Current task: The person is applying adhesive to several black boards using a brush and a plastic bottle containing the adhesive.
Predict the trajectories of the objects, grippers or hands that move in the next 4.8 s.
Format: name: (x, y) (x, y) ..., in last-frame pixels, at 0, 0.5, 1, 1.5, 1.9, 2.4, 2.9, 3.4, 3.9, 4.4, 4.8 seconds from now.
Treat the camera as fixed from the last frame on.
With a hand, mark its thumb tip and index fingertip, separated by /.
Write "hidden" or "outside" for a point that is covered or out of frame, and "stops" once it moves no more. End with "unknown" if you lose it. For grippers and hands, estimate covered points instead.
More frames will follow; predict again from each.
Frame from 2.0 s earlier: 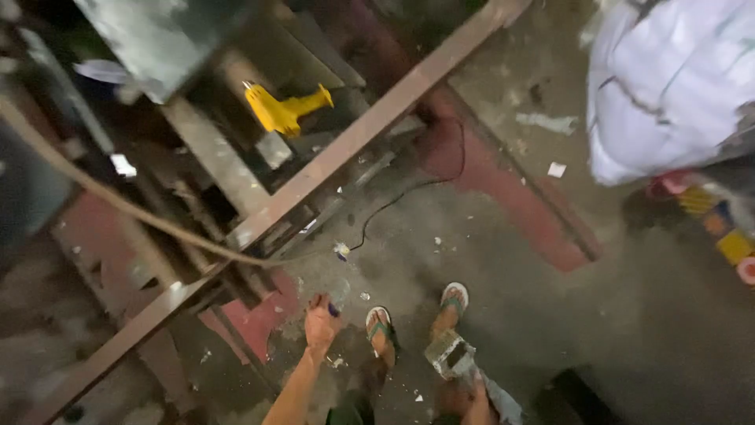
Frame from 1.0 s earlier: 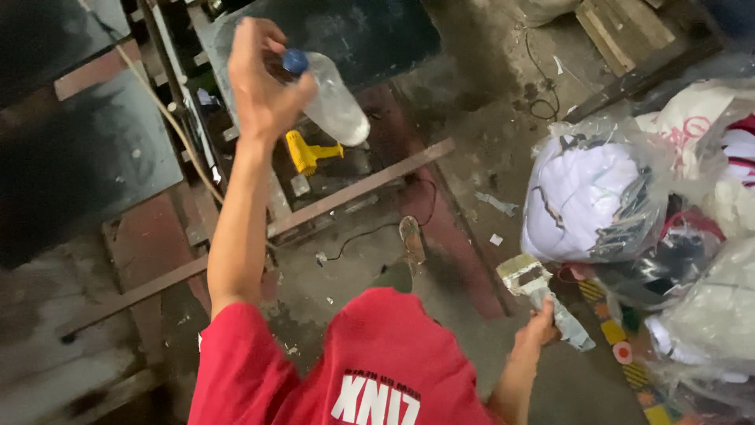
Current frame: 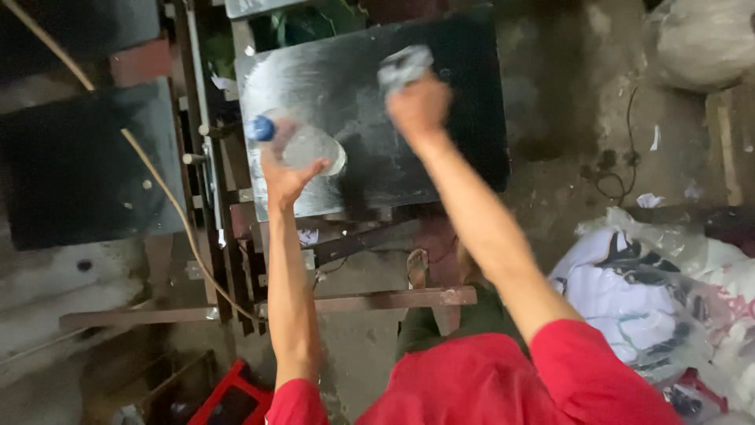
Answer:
clear plastic bottle with blue cap: (302, 145) (255, 227) (368, 224) (523, 131) (525, 95) (452, 64) (404, 36) outside outside outside outside
wide brush with gray wrapped handle: (406, 70) (446, 85) (561, 75) (655, 57) (674, 24) outside outside outside outside outside outside
left hand: (326, 159)/(298, 124) (296, 222)/(235, 203) (403, 213)/(360, 204) (517, 112)/(507, 116) (528, 75)/(513, 77) (462, 48)/(422, 59) (408, 31)/(376, 38) outside outside outside outside
right hand: (396, 76)/(400, 81) (435, 80)/(443, 86) (548, 83)/(569, 70) (632, 57)/(653, 47) (662, 24)/(683, 13) outside outside outside outside outside outside

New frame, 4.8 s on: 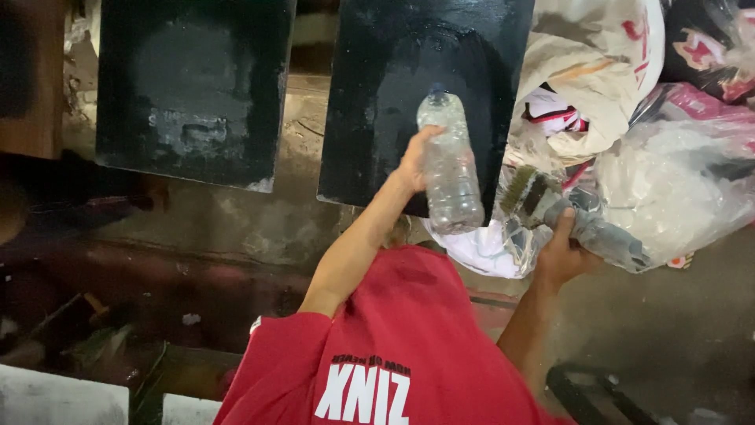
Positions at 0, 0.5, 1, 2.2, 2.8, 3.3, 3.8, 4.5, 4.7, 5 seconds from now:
clear plastic bottle with blue cap: (449, 162) (456, 221) (408, 200) (310, 229) (311, 227) (300, 222) (327, 236) (331, 250) (330, 267) (328, 292)
wide brush with gray wrapped handle: (569, 216) (564, 208) (528, 122) (479, 103) (383, 174) (484, 197) outside (418, 97) (422, 137) (428, 189)
left hand: (446, 130)/(460, 140) (459, 193)/(469, 201) (426, 203)/(404, 175) (321, 240)/(312, 207) (323, 241)/(314, 206) (317, 231)/(301, 198) (331, 239)/(303, 217) (339, 258)/(313, 240) (341, 267)/(310, 252) (349, 284)/(313, 268)
right hand: (567, 212)/(588, 219) (557, 202)/(590, 207) (508, 116)/(529, 128) (459, 111)/(465, 100) (384, 187)/(392, 178) (469, 187)/(490, 208) outside (412, 110)/(411, 92) unknown

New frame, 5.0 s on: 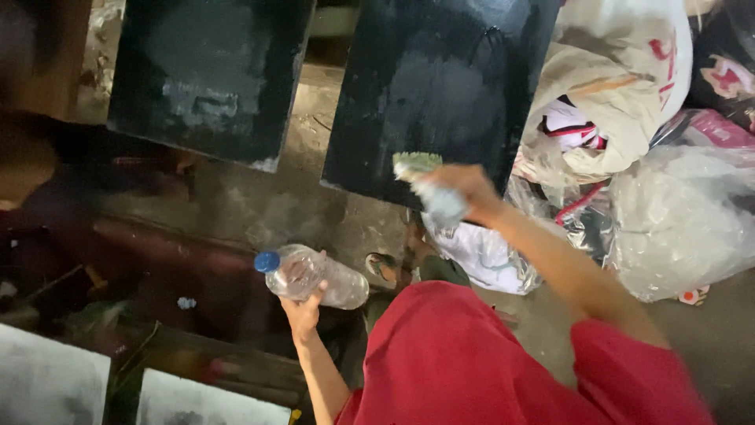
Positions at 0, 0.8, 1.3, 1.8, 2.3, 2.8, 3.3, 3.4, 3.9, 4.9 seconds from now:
clear plastic bottle with blue cap: (315, 277) (330, 276) (339, 246) (389, 214) (421, 179) (384, 192) (363, 232) (354, 235) (354, 234) (286, 185)
wide brush with gray wrapped handle: (429, 185) (456, 167) (373, 143) (441, 74) (544, 119) (473, 79) (417, 24) (390, 95) (468, 112) (451, 50)
left hand: (337, 272)/(303, 251) (343, 275)/(323, 250) (356, 247)/(338, 221) (402, 197)/(390, 185) (443, 155)/(427, 157) (400, 182)/(367, 155) (375, 235)/(354, 212) (366, 240)/(343, 215) (369, 242)/(345, 216) (283, 159)/(281, 156)
right hand: (434, 185)/(428, 169) (442, 162)/(456, 161) (381, 146)/(376, 140) (436, 83)/(448, 69) (527, 111)/(546, 108) (458, 93)/(468, 74) (410, 51)/(408, 47) (396, 113)/(383, 102) (457, 132)/(462, 118) (432, 53)/(459, 40)

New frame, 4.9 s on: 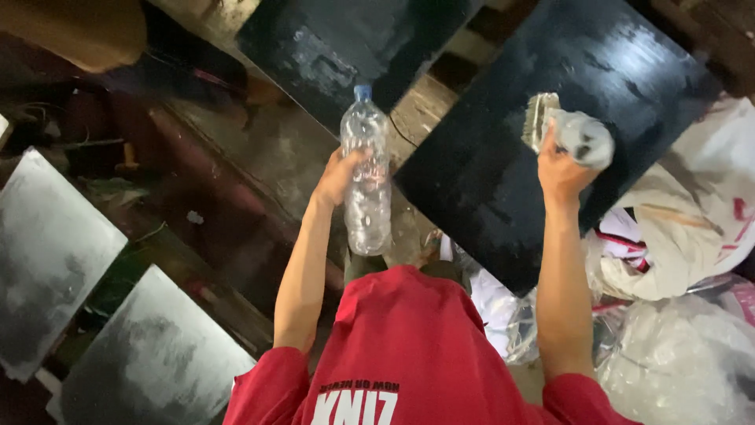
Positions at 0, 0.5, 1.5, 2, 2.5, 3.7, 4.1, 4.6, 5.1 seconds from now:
clear plastic bottle with blue cap: (366, 174) (374, 65) (342, 109) (323, 111) (282, 158) (287, 171) (283, 169) (267, 169) (245, 197)
wide brush with gray wrapped handle: (567, 132) (500, 143) (477, 57) outside outside (414, 23) (424, 40) (331, 157) (229, 29)
left hand: (378, 151)/(373, 147) (372, 20)/(392, 44) (338, 69)/(353, 90) (326, 94)/(315, 92) (292, 152)/(277, 149) (293, 165)/(269, 147) (290, 163)/(263, 147) (276, 166)/(252, 150) (245, 191)/(235, 186)
right hand: (549, 126)/(579, 127) (488, 126)/(499, 149) (455, 36)/(474, 67) (338, 2)/outside outside (406, 50)/(408, 41) (420, 50)/(428, 34) (322, 171)/(327, 154) (229, 36)/(234, 25)

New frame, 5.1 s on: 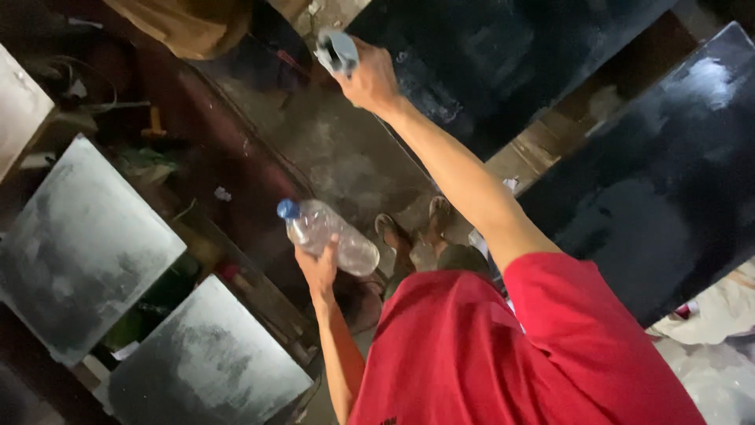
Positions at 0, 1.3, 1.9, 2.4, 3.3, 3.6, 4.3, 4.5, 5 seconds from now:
clear plastic bottle with blue cap: (332, 237) (347, 239) (362, 232) (367, 243) (366, 229) (378, 213) (372, 208) (358, 223) (356, 219)
wide brush with gray wrapped handle: (336, 52) hidden outside (562, 26) (402, 67) (534, 11) (448, 16) (396, 130) (439, 177)
left hand: (335, 234)/(319, 222) (345, 242)/(319, 231) (363, 232)/(348, 219) (372, 238)/(343, 219) (369, 224)/(353, 210) (382, 206)/(370, 190) (380, 203)/(362, 182) (360, 216)/(343, 198) (361, 211)/(344, 189)

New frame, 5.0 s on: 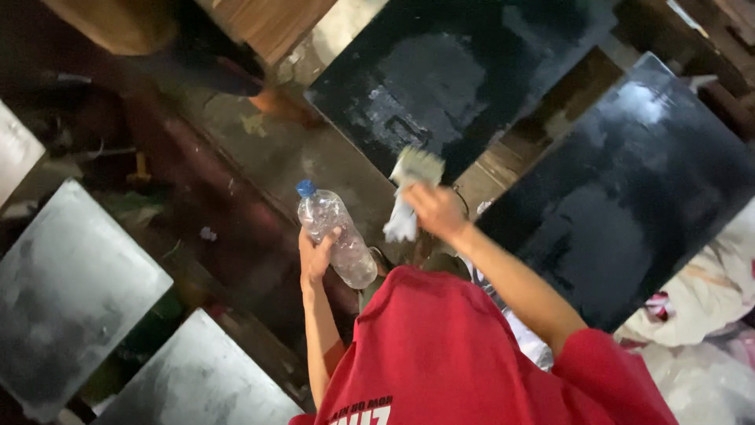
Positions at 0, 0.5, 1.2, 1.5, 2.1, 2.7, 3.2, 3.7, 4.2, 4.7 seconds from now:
clear plastic bottle with blue cap: (337, 236) (329, 248) (293, 258) (324, 241) (359, 243) (288, 206) (291, 38) outside (291, 6) outside
wide brush with gray wrapped handle: (410, 192) (415, 109) (376, 120) (548, 192) (526, 192) (577, 278) (515, 157) (485, 91) (457, 27) outside
left hand: (342, 228)/(325, 210) (336, 241)/(322, 216) (294, 252)/(293, 238) (330, 232)/(329, 212) (364, 236)/(366, 217) (289, 188)/(293, 186) outside/(306, 10) outside outside outside
right hand: (413, 195)/(408, 192) (414, 125)/(427, 118) (376, 131)/(384, 124) (539, 182)/(555, 181) (535, 202)/(557, 190) (570, 276)/(568, 286) (520, 142)/(526, 168) (484, 77)/(508, 77) (451, 17)/(492, 9) outside

